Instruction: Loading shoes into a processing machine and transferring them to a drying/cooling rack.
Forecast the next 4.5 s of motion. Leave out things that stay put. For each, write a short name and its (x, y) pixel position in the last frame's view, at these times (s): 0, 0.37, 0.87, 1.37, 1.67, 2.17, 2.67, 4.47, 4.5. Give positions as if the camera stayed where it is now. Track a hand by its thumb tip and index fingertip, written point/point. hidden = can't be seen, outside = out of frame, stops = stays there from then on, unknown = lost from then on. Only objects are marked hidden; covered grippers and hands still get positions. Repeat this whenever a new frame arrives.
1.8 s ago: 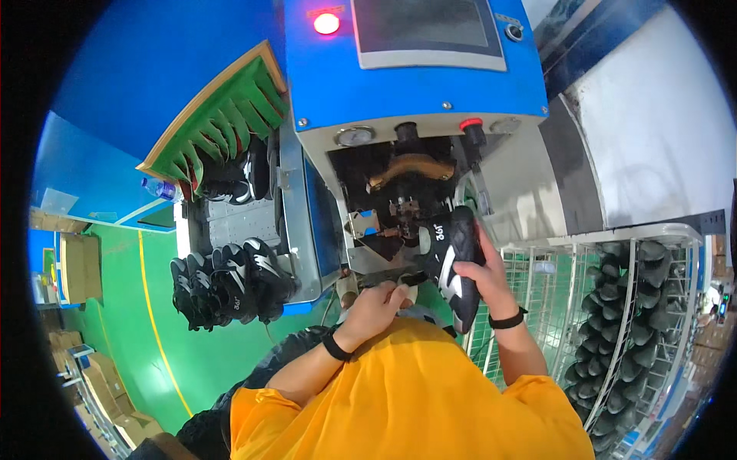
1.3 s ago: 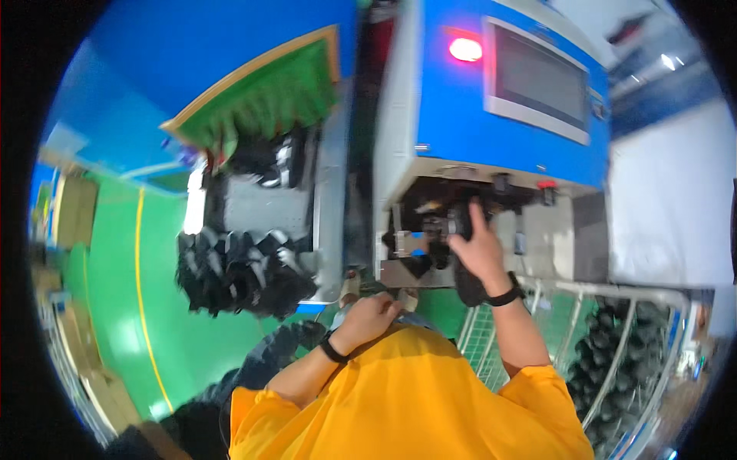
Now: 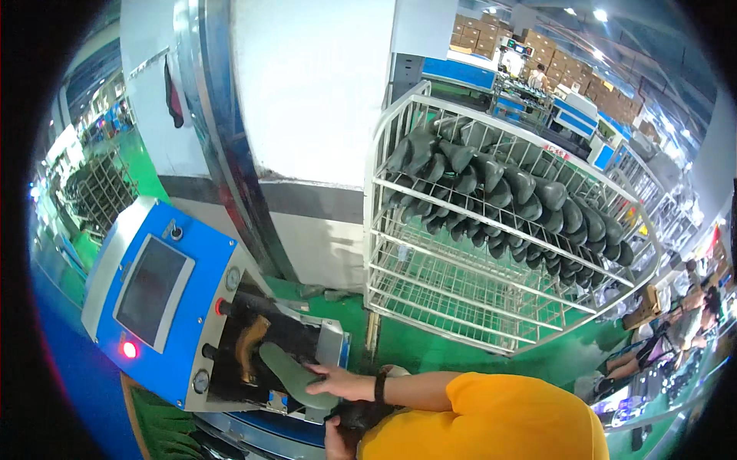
black sneaker with white stripes: (363, 419) (343, 408) (359, 388) outside outside outside outside hidden hidden
green shoe last: (296, 376) (430, 163) hidden hidden hidden hidden hidden hidden hidden
left hand: (328, 405)/(350, 397) (302, 402)/(320, 396) (337, 401)/(340, 401) outside outside outside outside (235, 449)/(228, 455) (232, 454)/(229, 457)
right hand: (310, 388)/(309, 367) (470, 198)/(469, 165) (531, 129)/(523, 127) (440, 160)/(431, 156) (372, 249)/(356, 248) (189, 368)/(159, 353) (173, 357)/(152, 339) (205, 402)/(179, 368) (204, 403)/(177, 370)

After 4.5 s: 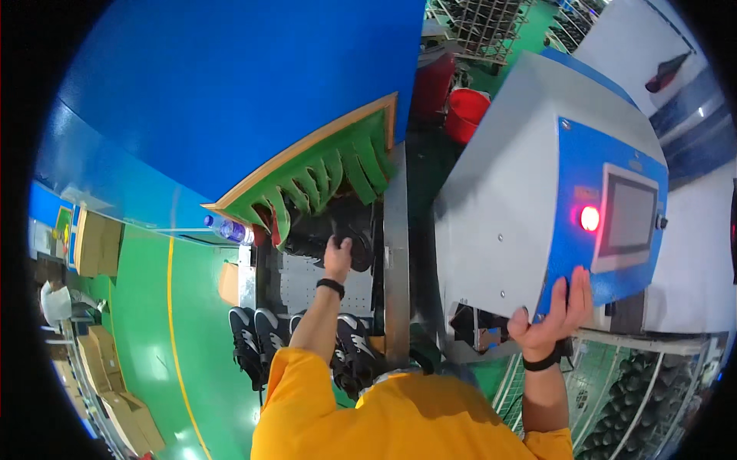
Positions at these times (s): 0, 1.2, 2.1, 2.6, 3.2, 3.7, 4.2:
black sneaker with white stripes: (351, 233) (532, 401) (532, 336) (536, 327) (509, 405) (478, 401) (527, 406)
green shoe last: hidden hidden hidden hidden (528, 337) (527, 361) (566, 439)
left hand: (353, 238)/(344, 232) (502, 399)/(502, 392) (483, 386)/(476, 382) (468, 374)/(459, 373) (512, 372)/(513, 390) (465, 395)/(463, 384) (513, 392)/(509, 381)
right hand: (525, 307)/(566, 274) (518, 388)/(533, 352) (517, 320)/(540, 288) (527, 314)/(557, 287) (517, 409)/(534, 383) (532, 384)/(536, 364) (560, 453)/(560, 443)

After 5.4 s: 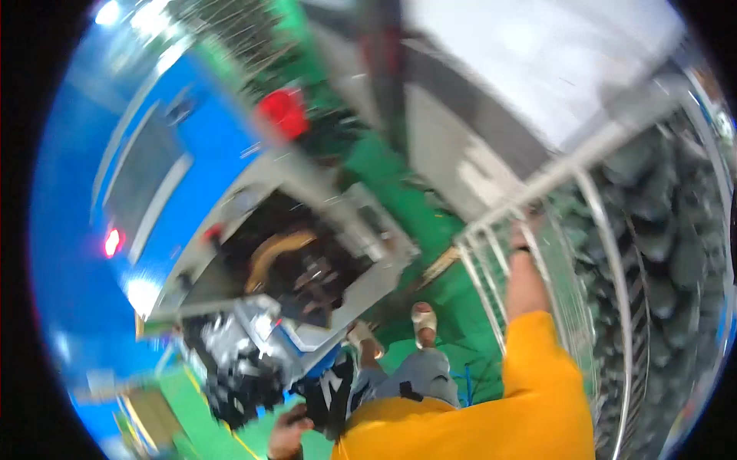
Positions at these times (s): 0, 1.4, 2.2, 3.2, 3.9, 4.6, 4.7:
black sneaker with white stripes: (327, 394) hidden (229, 392) stops
black sneaker with white stripes: hidden (223, 318) (296, 378) (324, 286) (356, 370) (320, 371) (326, 368)
green shoe last: hidden hidden (295, 355) hidden (341, 294) (444, 308) (470, 294)
left hand: (312, 416)/(307, 404) (224, 306)/(232, 316) (303, 376)/(303, 367) (326, 309)/(334, 317) (334, 328)/(369, 342) (307, 356)/(316, 354) (312, 358)/(318, 356)
right hand: (526, 208)/(531, 204) (199, 300)/(182, 268) (306, 348)/(299, 353) (323, 277)/(305, 235) (383, 368)/(363, 343) (444, 330)/(460, 303) (464, 319)/(482, 299)

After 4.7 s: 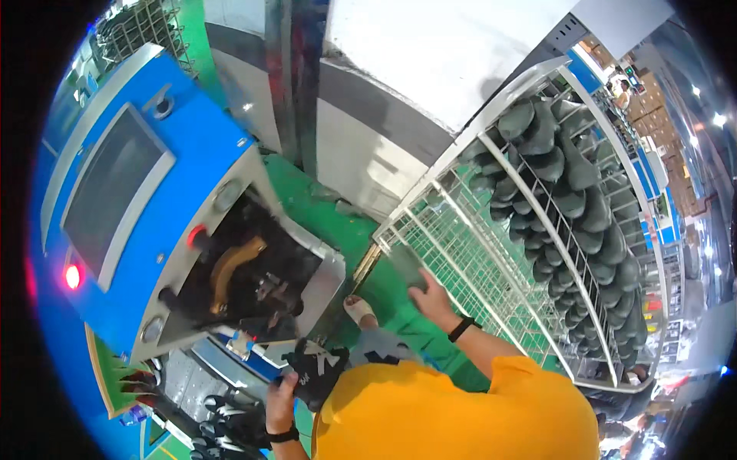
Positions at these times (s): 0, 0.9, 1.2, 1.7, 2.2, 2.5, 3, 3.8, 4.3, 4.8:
black sneaker with white stripes: (231, 446) (231, 446) (235, 453) outside outside outside hidden hidden hidden hidden
black sneaker with white stripes: (316, 370) (273, 440) (247, 431) outside outside outside hidden hidden hidden hidden
left hand: (295, 372)/(299, 369) outside (266, 453)/(264, 452) outside outside outside (260, 459)/(253, 458) (130, 348)/(129, 346) (154, 355)/(142, 357) (161, 360)/(152, 367)
right hand: (411, 288)/(420, 267) (405, 240)/(403, 236) (351, 290)/(344, 282) (321, 308)/(313, 298) (319, 320)/(310, 315) (308, 331)/(298, 326) (158, 314)/(132, 300) (208, 321)/(193, 259) (209, 327)/(197, 260) (208, 330)/(197, 259)

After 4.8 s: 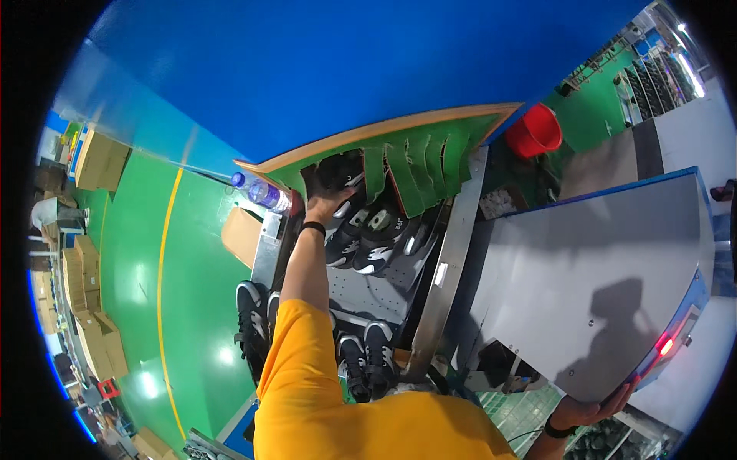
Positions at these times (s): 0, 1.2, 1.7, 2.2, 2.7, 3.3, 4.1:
black sneaker with white stripes: (337, 178) (334, 195) (329, 189) (319, 188) (362, 293) (520, 419) (540, 359)
black sneaker with white stripes: (349, 236) (368, 229) (364, 241) stops
left hand: (354, 191)/(327, 169) (377, 250)/(355, 243) (356, 224)/(336, 215) (340, 194)/(316, 188) (371, 331)/(363, 298) (491, 439)/(481, 439) (498, 363)/(500, 365)
right hand: (600, 407)/(630, 380) (598, 400)/(628, 373) (593, 404)/(624, 381) (588, 408)/(620, 383) (527, 402)/(579, 392) (534, 405)/(528, 391) (544, 348)/(569, 328)

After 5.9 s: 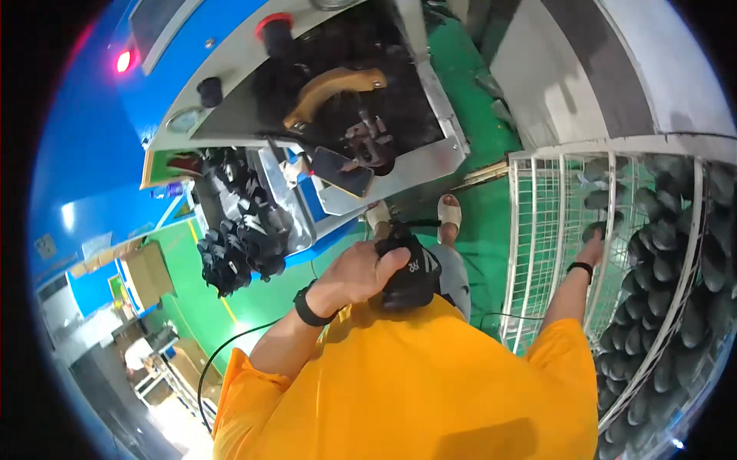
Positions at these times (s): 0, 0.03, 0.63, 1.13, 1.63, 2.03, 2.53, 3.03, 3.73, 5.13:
black sneaker with white stripes: (405, 271) (401, 274) (238, 305) (209, 302) (246, 242) (265, 204) (255, 207) stops
black sneaker with white stripes: (230, 192) (230, 192) (230, 192) (230, 192) (230, 192) (230, 192) (245, 174) (180, 217) (319, 252) (322, 172)
left hand: (405, 261)/(394, 260) (405, 258)/(395, 262) (298, 278)/(313, 282) (261, 287)/(282, 286) (300, 247)/(296, 243) (323, 206)/(317, 209) (271, 185)/(260, 184) (218, 230)/(212, 208) (343, 261)/(351, 257) (341, 218)/(352, 214)
right hand: (601, 224)/(595, 229) (604, 225)/(597, 227) (485, 196)/(483, 188) (396, 234)/(401, 219) (409, 241)/(416, 223) (413, 233)/(419, 213) (376, 241)/(386, 215) (256, 262)/(246, 198) (395, 222)/(396, 167) (378, 173)/(368, 129)

